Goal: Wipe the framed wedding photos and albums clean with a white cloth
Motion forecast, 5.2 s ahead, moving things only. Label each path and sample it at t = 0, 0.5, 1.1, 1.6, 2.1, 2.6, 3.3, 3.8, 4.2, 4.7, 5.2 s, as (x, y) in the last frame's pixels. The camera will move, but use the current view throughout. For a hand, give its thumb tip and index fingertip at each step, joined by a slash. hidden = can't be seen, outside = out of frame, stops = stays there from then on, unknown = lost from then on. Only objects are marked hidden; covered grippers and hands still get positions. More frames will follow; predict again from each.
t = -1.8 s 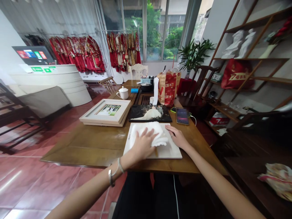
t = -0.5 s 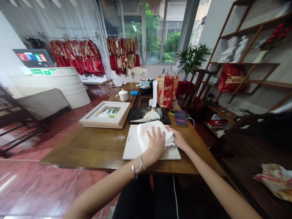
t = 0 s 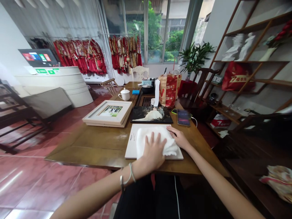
white cloth: (156, 141) (143, 127) (147, 147) (142, 129) (145, 145) (144, 129) (145, 127) (157, 150) (156, 136) (155, 130) (164, 151)
left hand: (164, 155)/(167, 140) (149, 136)/(153, 125) (144, 162)/(158, 146) (146, 138)/(150, 128) (147, 157)/(153, 142) (151, 136)/(151, 131) (152, 133)/(153, 123) (165, 169)/(170, 149) (164, 149)/(165, 135) (162, 139)/(164, 132) (179, 170)/(174, 147)

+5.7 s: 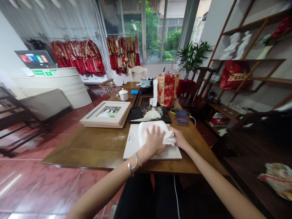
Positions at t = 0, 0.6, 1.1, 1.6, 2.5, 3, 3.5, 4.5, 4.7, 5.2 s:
white cloth: (156, 133) (154, 138) (141, 129) (148, 153) (147, 148) (143, 128) (142, 148) (144, 150) (141, 133) (156, 139)
left hand: (165, 145)/(165, 133) (162, 149)/(165, 137) (148, 136)/(150, 128) (152, 172)/(161, 152) (151, 165)/(159, 146) (149, 134)/(150, 128) (147, 163)/(152, 147) (149, 165)/(153, 148) (147, 141)/(149, 132) (166, 153)/(167, 139)

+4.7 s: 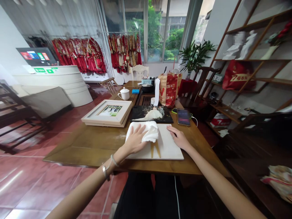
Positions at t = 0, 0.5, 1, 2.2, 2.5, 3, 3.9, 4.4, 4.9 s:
white cloth: (143, 132) (158, 139) (157, 135) (153, 130) (162, 149) (155, 132) (149, 131) (148, 153) (144, 129)
left hand: (149, 141)/(150, 131) (168, 154)/(169, 139) (166, 148)/(166, 134) (160, 141)/(163, 128) (175, 167)/(174, 146) (165, 142)/(165, 132) (158, 140)/(157, 131) (157, 170)/(162, 151) (154, 136)/(152, 130)

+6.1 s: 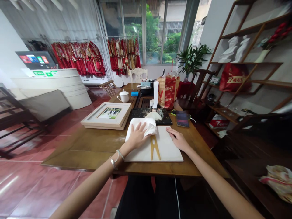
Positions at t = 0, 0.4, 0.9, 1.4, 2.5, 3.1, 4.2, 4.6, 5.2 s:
white cloth: (142, 129) (143, 151) (141, 130) (152, 131) (156, 133) (158, 138) (149, 132) (151, 153) (140, 133)
left hand: (150, 135)/(149, 129) (153, 164)/(155, 148) (149, 139)/(146, 125) (159, 138)/(158, 130) (166, 144)/(164, 131) (171, 150)/(166, 135) (155, 142)/(157, 132) (158, 173)/(164, 151) (145, 144)/(147, 134)

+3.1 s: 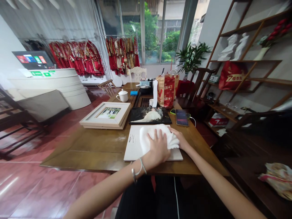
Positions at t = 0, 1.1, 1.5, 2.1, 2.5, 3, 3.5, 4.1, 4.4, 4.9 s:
white cloth: (158, 137) (149, 131) (151, 153) (140, 132) (139, 149) (144, 130) (148, 131) (145, 130) (153, 132) (160, 153)
left hand: (170, 149)/(166, 134) (155, 142)/(156, 131) (157, 172)/(163, 150) (145, 143)/(147, 133) (146, 162)/(150, 146) (153, 134)/(152, 128) (155, 139)/(155, 131) (154, 136)/(153, 128) (165, 142)/(162, 129) (175, 170)/(170, 147)

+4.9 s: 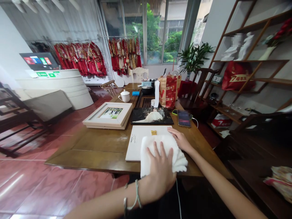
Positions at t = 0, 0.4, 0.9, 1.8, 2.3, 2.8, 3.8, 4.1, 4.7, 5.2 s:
white cloth: (162, 153) (162, 145) (155, 144) (146, 145) (142, 136) (142, 141) (146, 129) (156, 136) (141, 129) (159, 137)
left hand: (177, 171)/(172, 148) (176, 162)/(171, 141) (163, 160)/(163, 145) (153, 159)/(155, 146) (147, 149)/(149, 139) (148, 153)/(150, 136) (154, 135)/(154, 128) (166, 149)/(166, 136) (150, 133)/(148, 127) (171, 149)/(170, 135)

